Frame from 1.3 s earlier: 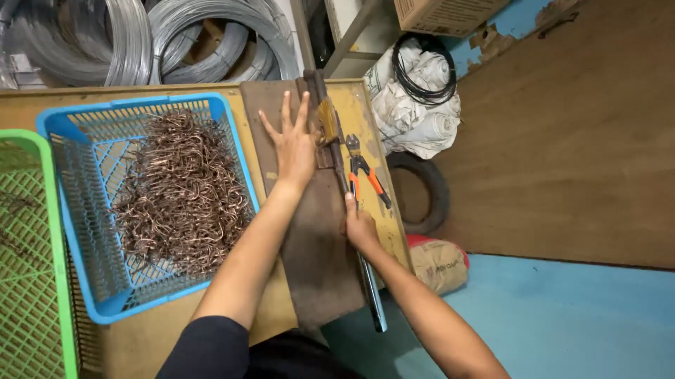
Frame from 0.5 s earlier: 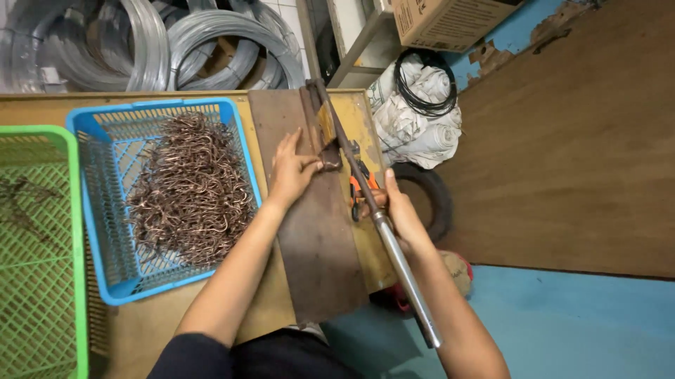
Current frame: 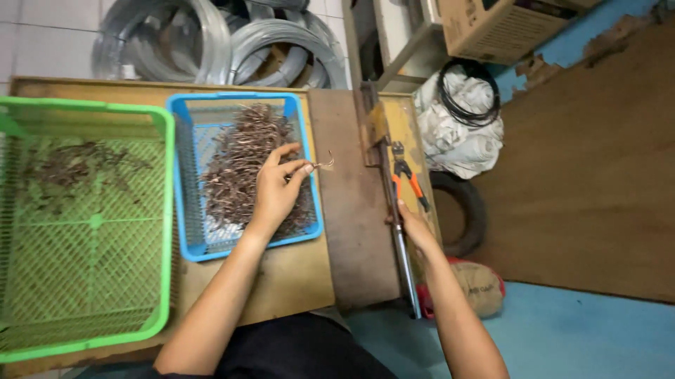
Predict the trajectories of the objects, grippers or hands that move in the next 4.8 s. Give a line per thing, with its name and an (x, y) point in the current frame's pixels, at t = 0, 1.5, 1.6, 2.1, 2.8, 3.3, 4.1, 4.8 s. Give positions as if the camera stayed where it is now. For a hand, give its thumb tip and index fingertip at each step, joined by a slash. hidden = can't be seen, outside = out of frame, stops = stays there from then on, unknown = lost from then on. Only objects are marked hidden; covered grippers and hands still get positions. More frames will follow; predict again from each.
metal bending press lever: (397, 216) (383, 188) (383, 188) (383, 188) (383, 188) (383, 188) (401, 202) (424, 196)
copper wire hook: hidden hidden hidden hidden (171, 162) (262, 149) (364, 136) (380, 137)
left hand: (311, 170)/(312, 165) (227, 153)/(227, 147) (194, 174)/(195, 170) (142, 222)/(137, 212) (154, 172)/(155, 162) (243, 154)/(243, 148) (355, 140)/(356, 137) (377, 138)/(377, 128)
right hand: (397, 199)/(387, 218) (257, 128)/(256, 121) (225, 135)/(222, 130) (151, 191)/(162, 192) (185, 153)/(189, 159) (278, 142)/(279, 142) (402, 197)/(400, 210) (420, 194)/(421, 208)

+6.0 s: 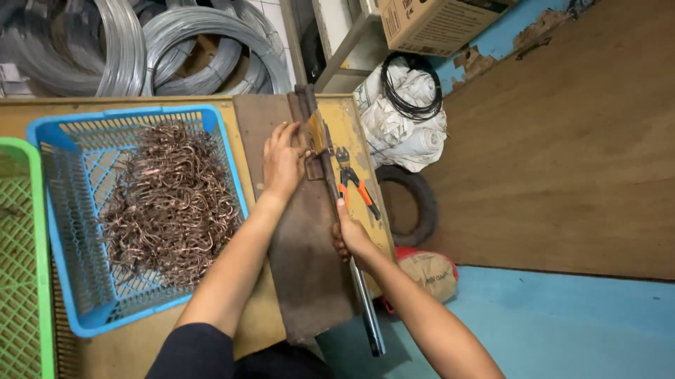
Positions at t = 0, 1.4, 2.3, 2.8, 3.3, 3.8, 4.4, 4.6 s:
copper wire hook: (315, 154) (313, 153) (300, 211) (195, 194) hidden hidden hidden hidden
left hand: (310, 155)/(309, 151) (312, 155)/(309, 149) (289, 218)/(289, 212) (185, 199)/(183, 193) (173, 177)/(167, 171) (34, 261)/(32, 252) (12, 285)/(17, 285) outside
right hand: (340, 201)/(339, 238) (349, 202)/(340, 230) (342, 218)/(342, 233) (214, 203)/(205, 183) (198, 178)/(202, 167) (56, 233)/(57, 228) (7, 263)/(6, 260) (15, 270)/(7, 260)

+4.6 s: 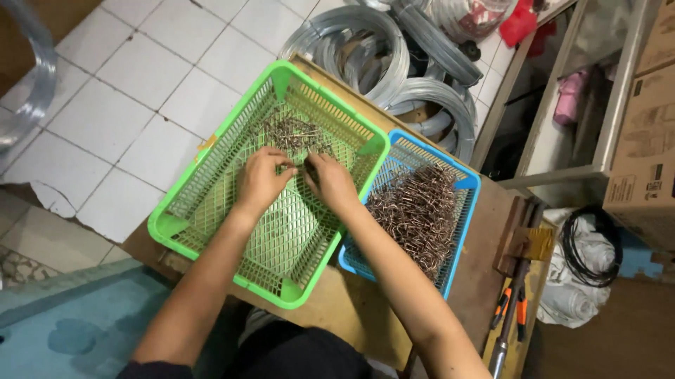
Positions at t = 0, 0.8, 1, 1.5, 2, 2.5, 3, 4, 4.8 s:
metal bending press lever: (509, 314) (509, 314) (509, 314) (498, 328) (543, 346) (539, 345) (525, 345) (511, 339) (510, 337)
copper wire hook: (298, 165) (488, 221) (510, 244) (526, 257) (503, 248) (507, 249) (514, 255) (510, 255) (519, 258)
left hand: (291, 172)/(291, 168) (471, 221)/(478, 219) (496, 242)/(503, 239) (510, 251)/(517, 250) (490, 244)/(495, 242) (500, 248)/(502, 244) (507, 253)/(509, 249) (503, 254)/(503, 252) (514, 256)/(517, 253)
right hand: (308, 176)/(310, 168) (486, 222)/(473, 224) (510, 243)/(495, 243) (506, 319)/(485, 324) (538, 337)/(527, 346) (533, 336)/(526, 346) (522, 332)/(515, 341) (519, 329)/(495, 339) (524, 313)/(484, 335)

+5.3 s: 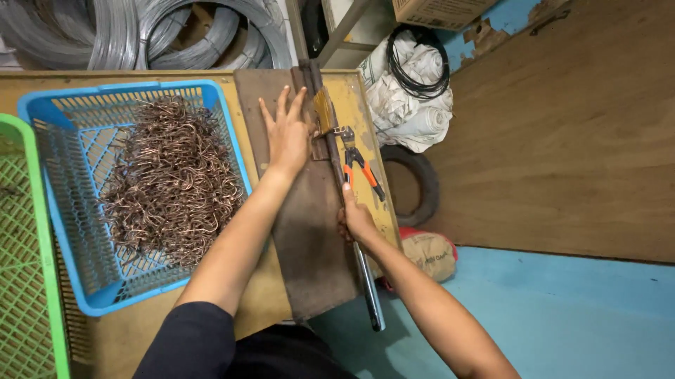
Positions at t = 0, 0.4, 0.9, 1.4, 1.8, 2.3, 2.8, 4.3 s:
metal bending press lever: (351, 216) (350, 211) (348, 209) (349, 210) (349, 211) (345, 213) (358, 215) (339, 206)
copper wire hook: (324, 133) (323, 129) (322, 134) (321, 134) (322, 134) (320, 135) (316, 138) (196, 198)
left hand: (316, 132)/(315, 131) (317, 123)/(315, 102) (319, 129)/(313, 115) (317, 131)/(316, 127) (320, 130)/(318, 128) (315, 132)/(314, 131) (313, 140)/(314, 138) (187, 204)/(182, 198)
right hand: (343, 187)/(336, 224) (342, 186)/(336, 214) (342, 187)/(338, 214) (345, 188)/(338, 219) (344, 188)/(336, 220) (342, 190)/(337, 219) (370, 177)/(349, 207) (208, 203)/(199, 194)

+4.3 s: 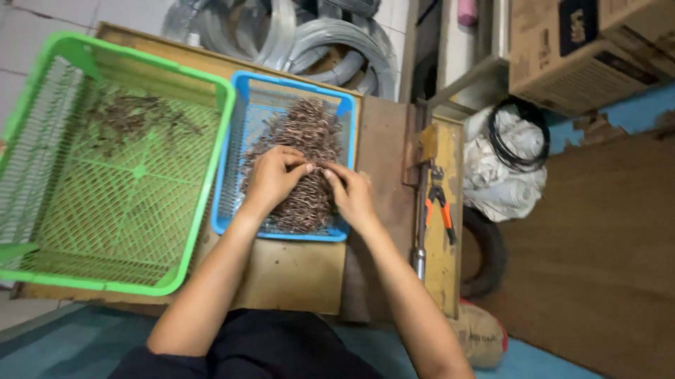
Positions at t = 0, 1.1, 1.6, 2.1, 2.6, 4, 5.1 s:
metal bending press lever: (421, 226) (421, 226) (421, 226) (421, 226) (421, 226) (449, 250) (431, 246)
copper wire hook: hidden hidden (173, 144) (210, 116) (347, 151) (415, 164) (422, 165)
left hand: (309, 170)/(306, 166) (176, 153)/(171, 145) (177, 153)/(177, 151) (196, 129)/(190, 115) (329, 153)/(334, 149) (406, 164)/(405, 162) (419, 165)/(418, 163)
right hand: (327, 175)/(322, 165) (200, 145)/(195, 136) (176, 136)/(179, 139) (227, 104)/(232, 111) (360, 151)/(365, 144) (451, 246)/(448, 255) (430, 241)/(431, 252)

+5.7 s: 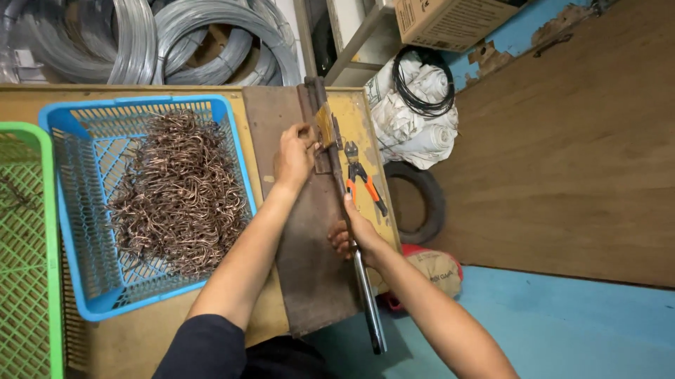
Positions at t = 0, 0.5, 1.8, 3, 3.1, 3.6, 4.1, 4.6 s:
metal bending press lever: (351, 230) (353, 226) (352, 225) (351, 224) (351, 222) (334, 216) stops
copper wire hook: (323, 146) (328, 144) (328, 146) (315, 190) (309, 195) (207, 186) hidden hidden
left hand: (319, 147)/(317, 140) (317, 136)/(318, 136) (323, 143)/(319, 140) (301, 194)/(303, 192) (293, 200)/(297, 198) (192, 193)/(193, 189) (152, 188)/(150, 182) (41, 236)/(39, 228)
right hand: (351, 195)/(330, 236) (350, 194)/(344, 236) (356, 201)/(350, 227) (351, 209)/(349, 225) (345, 217)/(350, 228) (223, 191)/(216, 178) (192, 168)/(191, 149) (53, 215)/(62, 203)

